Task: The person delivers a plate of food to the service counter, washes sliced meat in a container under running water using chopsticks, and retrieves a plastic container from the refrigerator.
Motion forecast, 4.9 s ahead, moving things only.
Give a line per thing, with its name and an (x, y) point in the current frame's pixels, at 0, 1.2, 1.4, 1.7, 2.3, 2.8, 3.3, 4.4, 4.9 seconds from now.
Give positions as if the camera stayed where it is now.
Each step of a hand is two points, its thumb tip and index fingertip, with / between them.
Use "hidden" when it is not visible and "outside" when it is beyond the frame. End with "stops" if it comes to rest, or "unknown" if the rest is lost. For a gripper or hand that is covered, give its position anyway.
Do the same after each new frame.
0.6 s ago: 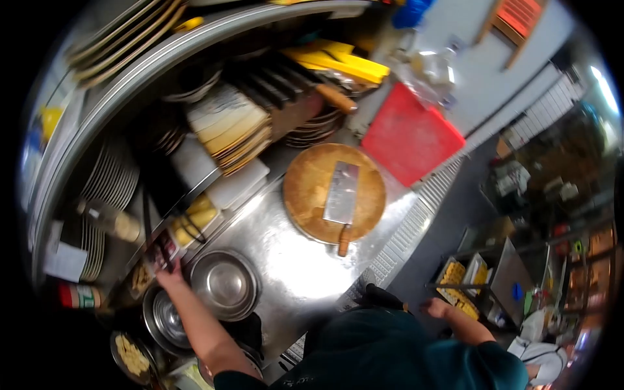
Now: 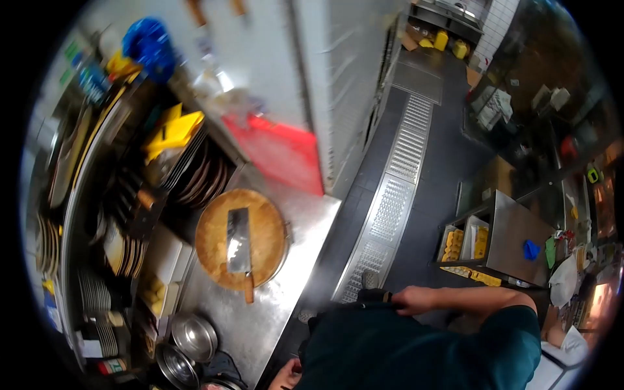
grey refrigerator door with blue lining: (353, 63) (353, 63) (353, 63) (368, 4) (460, 13) (460, 17) (447, 17) (442, 10) (442, 10)
round metal dish of food: hidden hidden hidden hidden (381, 10) (381, 10) (374, 12) (461, 207) hidden
left hand: (302, 365)/(303, 356) (407, 129)/(407, 143) (427, 112)/(419, 119) (455, 100)/(450, 104) (439, 83)/(434, 85) (419, 34)/(411, 29) (379, 18)/(372, 16) (472, 197)/(471, 200) unknown
right hand: (398, 312)/(394, 306) (452, 86)/(445, 82) (424, 56)/(416, 51) (397, 36)/(396, 36) (463, 78)/(455, 80) (473, 86)/(468, 88) (475, 91)/(471, 93) (428, 101)/(428, 105) unknown

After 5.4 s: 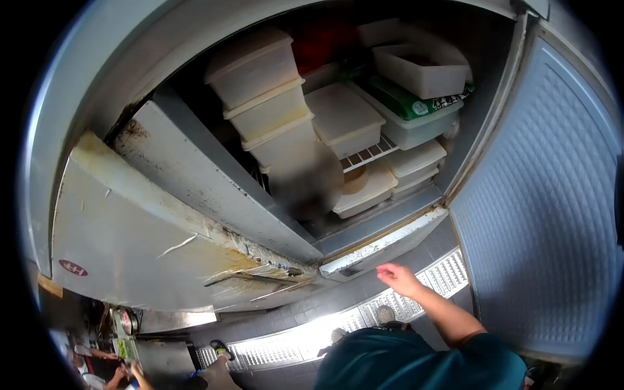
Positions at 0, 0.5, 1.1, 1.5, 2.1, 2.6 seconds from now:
white lidded plastic container: (253, 68) (253, 68) (264, 62) (312, 50) (355, 97) (349, 102)
left hand: outside/(271, 388) (332, 207)/(333, 185) (231, 71)/(232, 63) (288, 64)/(293, 52) (358, 121)/(363, 109) (262, 107)/(261, 99)
right hand: (379, 276)/(378, 268) (399, 253)/(396, 244) (412, 251)/(409, 245) (410, 250)/(406, 243) (417, 269)/(414, 264) (420, 292)/(417, 288)

